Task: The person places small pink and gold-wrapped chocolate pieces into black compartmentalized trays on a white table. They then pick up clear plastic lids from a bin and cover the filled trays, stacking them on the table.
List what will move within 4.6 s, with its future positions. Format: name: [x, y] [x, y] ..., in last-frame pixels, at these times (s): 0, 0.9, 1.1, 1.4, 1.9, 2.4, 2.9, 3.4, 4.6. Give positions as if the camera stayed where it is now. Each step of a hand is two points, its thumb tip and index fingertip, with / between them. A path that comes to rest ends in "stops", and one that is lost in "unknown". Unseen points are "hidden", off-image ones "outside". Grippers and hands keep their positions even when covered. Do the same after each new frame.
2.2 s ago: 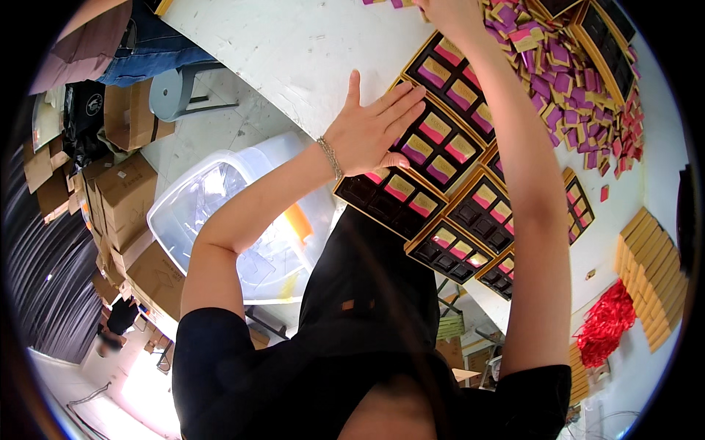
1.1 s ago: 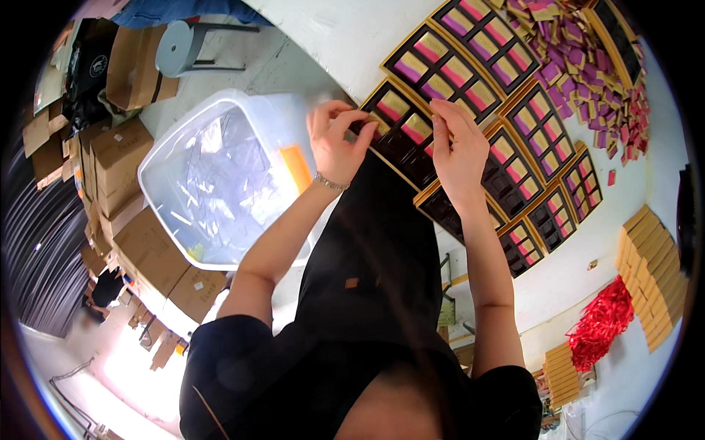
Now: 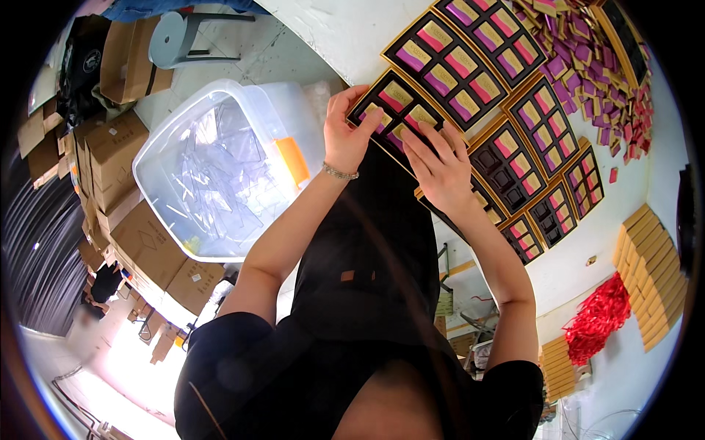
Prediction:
purple and gold chocolate: hidden hidden hidden hidden [519, 120] [436, 194] hidden hidden [443, 202]
left hand: [378, 111]/[364, 88] [377, 123]/[363, 93] [372, 117]/[361, 90] outside outside [404, 153]/[430, 151] [403, 172]/[422, 169] [400, 182]/[416, 196] [408, 177]/[428, 171]
right hand: [415, 157]/[409, 145] [484, 78]/[479, 55] [528, 0]/outside outside [528, 128]/[527, 117] [438, 205]/[448, 196] [423, 212]/[430, 193] [429, 198]/[444, 177] outside

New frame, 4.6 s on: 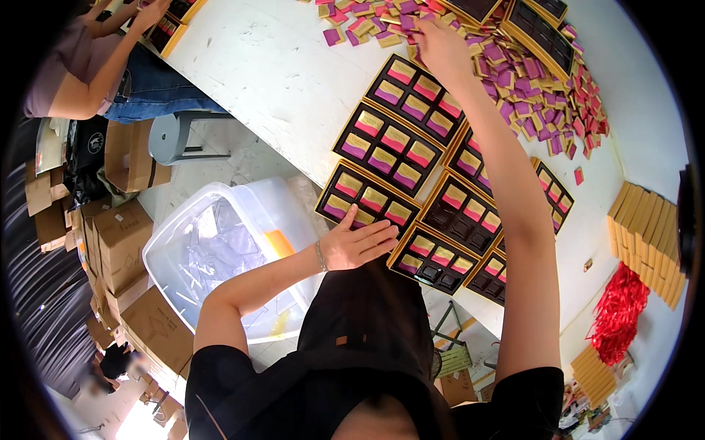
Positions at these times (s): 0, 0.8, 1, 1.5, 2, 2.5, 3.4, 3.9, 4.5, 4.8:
purple and gold chocolate: hidden [364, 70] [463, 170] [446, 217] stops
purple and gold chocolate: hidden [480, 86] [504, 187] [459, 226] stops
purple and gold chocolate: hidden hidden hidden hidden hidden hidden [502, 161] [492, 188] [511, 242] [508, 240]
left hand: [378, 249]/[394, 240] [355, 61]/[361, 53] [453, 160]/[455, 152] [435, 223]/[448, 206] [430, 243]/[451, 209] [471, 73]/[482, 60] [496, 162]/[511, 135] [489, 186]/[492, 176] [462, 267]/[488, 239] [454, 271]/[481, 239]
right hand: [420, 36]/[420, 26] [490, 87]/[482, 77] [507, 182]/[506, 167] [459, 244]/[465, 227] [460, 240]/[471, 223] [486, 92]/[485, 87] [483, 235]/[483, 232] [476, 237]/[476, 228] [510, 247]/[513, 233] [513, 239]/[515, 231]

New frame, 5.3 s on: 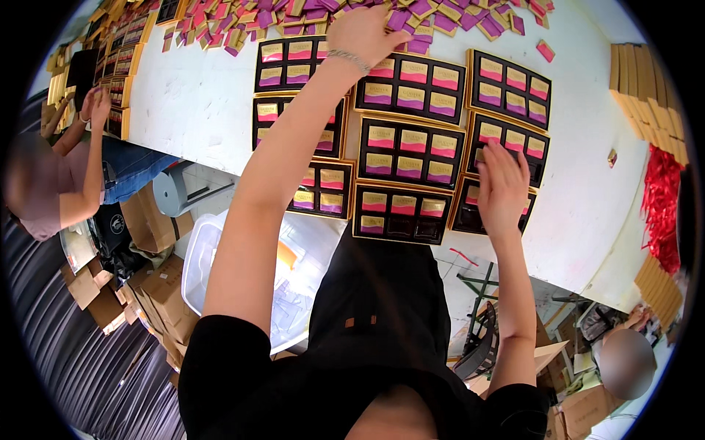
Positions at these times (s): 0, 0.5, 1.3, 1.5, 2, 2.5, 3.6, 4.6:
purple and gold chocolate: hidden [388, 15] [510, 163] stops
left hand: [398, 33]/[380, 18] [386, 17]/[384, 3] [499, 165]/[499, 154] [504, 167]/[508, 155] [498, 208]/[509, 167] [450, 34]/[451, 15] [509, 111]/[494, 91] [462, 216]/[474, 206]
right hand: [483, 160]/[488, 143] [430, 20]/[427, 5] [543, 153]/[538, 145] [534, 166]/[533, 155] [513, 191]/[525, 169] [477, 28]/[488, 17] [515, 225]/[516, 216] [509, 228]/[511, 225]

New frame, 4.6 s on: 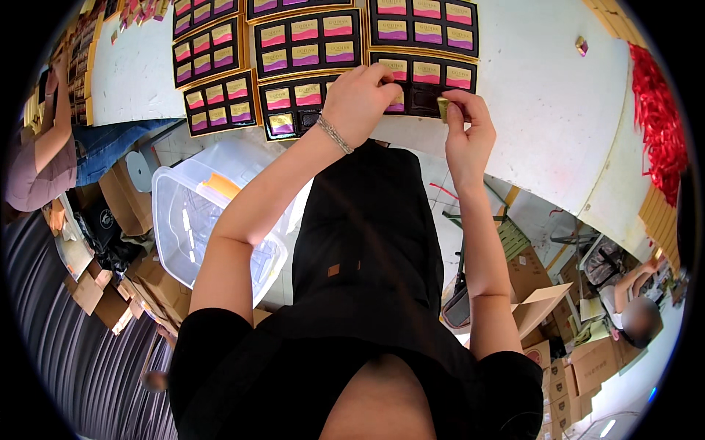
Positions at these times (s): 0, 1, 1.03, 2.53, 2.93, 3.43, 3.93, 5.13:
purple and gold chocolate: [444, 109] [461, 107] stops
purple and gold chocolate: hidden hidden hidden [291, 121] [315, 118] [313, 127] [318, 126] [323, 118]
purple and gold chocolate: hidden hidden hidden hidden outside [367, 107] [366, 118] [357, 115]
left hand: [387, 100]/[398, 86] [389, 126]/[400, 106] [390, 125]/[400, 106] [289, 124]/[289, 113] [316, 119]/[314, 102] [309, 130]/[304, 121] [313, 125]/[309, 130] [327, 121]/[322, 118]
right hand: [449, 104]/[449, 99] [412, 135]/[421, 102] [413, 135]/[421, 103] outside outside [364, 110]/[375, 106] [365, 125]/[373, 116] [379, 148]/[360, 122]

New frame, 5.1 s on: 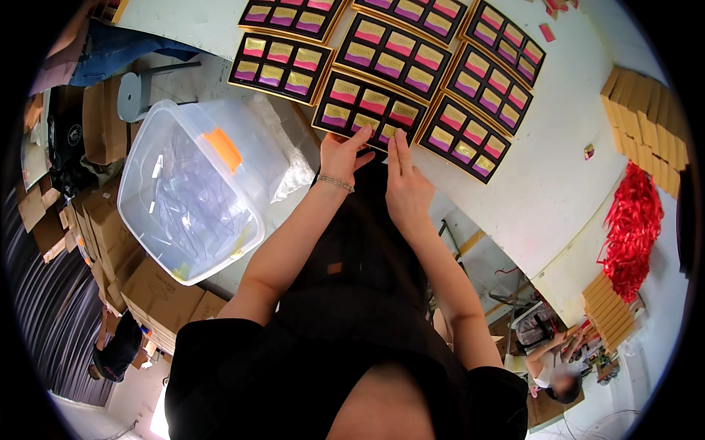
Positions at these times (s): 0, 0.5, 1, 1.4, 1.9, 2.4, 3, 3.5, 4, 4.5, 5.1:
bunch of clear plastic lids: hidden hidden hidden [202, 138] [194, 196] [279, 169] [261, 170] [266, 174] [267, 179] [264, 174] [226, 163]
left hand: [367, 128]/[361, 123] [374, 135]/[368, 137] [232, 187]/[215, 189] [184, 147]/[174, 137] [177, 213]/[162, 201] [213, 186]/[196, 187] [202, 243]/[197, 253] [220, 224]/[204, 244] [249, 200]/[261, 219] [239, 211]/[261, 210] [216, 196]/[203, 207]
right hand: [401, 171]/[396, 143] outside [416, 171]/[414, 163] [349, 165]/[347, 157] [210, 184]/[185, 153] [236, 186]/[239, 181] [238, 197]/[233, 192] [247, 200]/[223, 186] [247, 197]/[231, 190] [240, 195]/[234, 183] [201, 183]/[203, 181]

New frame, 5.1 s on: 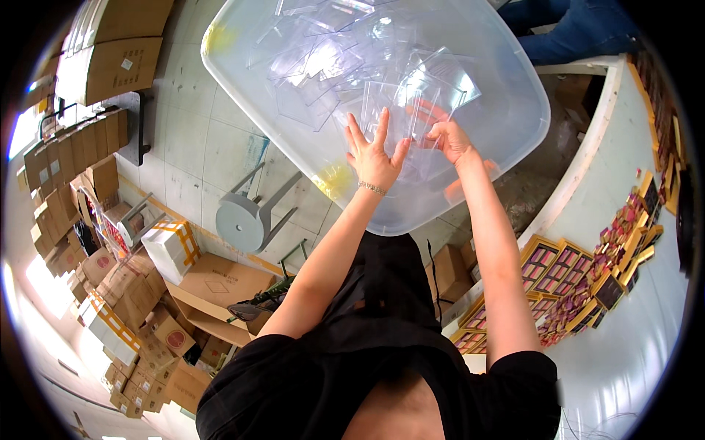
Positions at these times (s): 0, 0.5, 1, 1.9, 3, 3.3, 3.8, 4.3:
bunch of clear plastic lids: [416, 110] [521, 109] [552, 370] [550, 311] stops
clear plastic lid: hidden hidden hidden [490, 384] [457, 370] [454, 363] [453, 367] [493, 357]
black and gold chocolate tray: [509, 340] [509, 340] [509, 340] [509, 340] [503, 345] [494, 351] [495, 344] [493, 360]
left hand: [408, 143]/[385, 112] [533, 216]/[571, 167] [542, 382]/[563, 386] [491, 370]/[490, 395] [508, 324]/[514, 339] [501, 328]/[506, 345] [513, 335]/[527, 318] [518, 342]/[514, 326]
right hand: [435, 134]/[416, 104] [553, 219]/[569, 141] [537, 390]/[550, 383] [490, 403]/[497, 376] [455, 374]/[460, 365] [455, 354]/[457, 367] [454, 353]/[453, 368] [471, 356]/[488, 366]

